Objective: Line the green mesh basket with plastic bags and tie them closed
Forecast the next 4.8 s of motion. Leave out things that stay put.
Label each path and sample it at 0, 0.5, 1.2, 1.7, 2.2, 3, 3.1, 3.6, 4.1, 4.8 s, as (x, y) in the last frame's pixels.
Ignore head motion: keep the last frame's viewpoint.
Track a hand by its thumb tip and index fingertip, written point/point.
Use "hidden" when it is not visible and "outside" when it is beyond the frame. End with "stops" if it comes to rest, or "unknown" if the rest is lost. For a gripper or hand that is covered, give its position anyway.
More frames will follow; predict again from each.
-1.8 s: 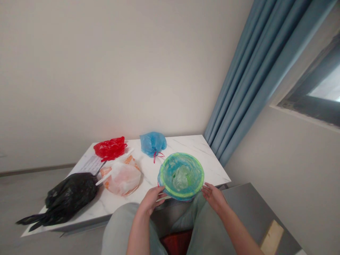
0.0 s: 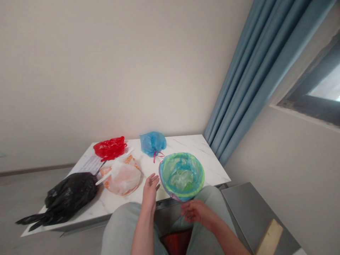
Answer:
green mesh basket: (182, 176) (182, 176) (183, 175) (182, 178) (180, 177) (180, 177) (180, 178) (180, 178) (180, 178) (173, 176)
left hand: (159, 177)/(156, 174) (168, 182)/(165, 186) (166, 183)/(163, 188) (162, 179)/(160, 178) (159, 179)/(161, 183) (161, 178)/(158, 185) (161, 178)/(157, 185) (160, 177)/(158, 184) (171, 185)/(168, 196) (171, 186)/(168, 192)
right hand: (187, 209)/(182, 208) (203, 182)/(202, 184) (205, 179)/(207, 183) (196, 187)/(200, 191) (196, 193)/(196, 198) unknown

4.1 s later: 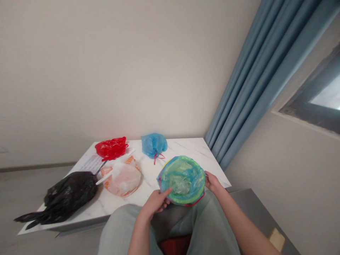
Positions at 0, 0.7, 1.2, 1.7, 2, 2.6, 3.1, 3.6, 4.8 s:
green mesh basket: (182, 181) (174, 178) stops
blue plastic bag with red drawstring: (182, 181) (183, 179) (174, 179) (175, 184) (176, 183) (177, 176) (179, 176) stops
left hand: (172, 188)/(168, 199) (171, 188)/(168, 195) (155, 177)/(152, 175) (164, 185)/(157, 186) (170, 191)/(166, 199) (149, 177)/(150, 186) (150, 180)/(149, 171) (153, 185)/(154, 180) (150, 180)/(149, 175)
right hand: (203, 172)/(203, 173) (201, 169)/(201, 169) (185, 183)/(187, 177) (203, 187)/(208, 196) (194, 166)/(192, 168) (199, 163)/(200, 161) (213, 163)/(214, 162) (213, 166)/(214, 168) (220, 168)/(223, 167)

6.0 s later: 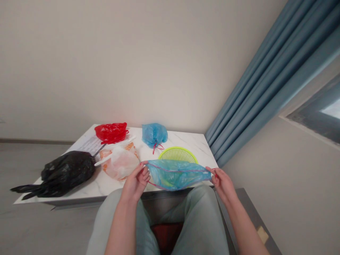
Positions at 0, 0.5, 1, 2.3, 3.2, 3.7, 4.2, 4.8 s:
blue plastic bag with red drawstring: (178, 175) (180, 172) (178, 171) (179, 182) stops
left hand: (145, 166)/(147, 164) (139, 164)/(139, 170) (142, 162)/(141, 159) (190, 177)/(185, 188) (191, 179)/(189, 179) (185, 178)/(187, 181) (187, 194)/(187, 199) (186, 182)/(189, 188)
right hand: (214, 168)/(215, 172) (226, 168)/(229, 172) (216, 164)/(218, 156) (188, 176)/(186, 184) (191, 172)/(190, 171) (191, 184)/(186, 190) (192, 182)/(192, 185) (192, 187)/(189, 192)

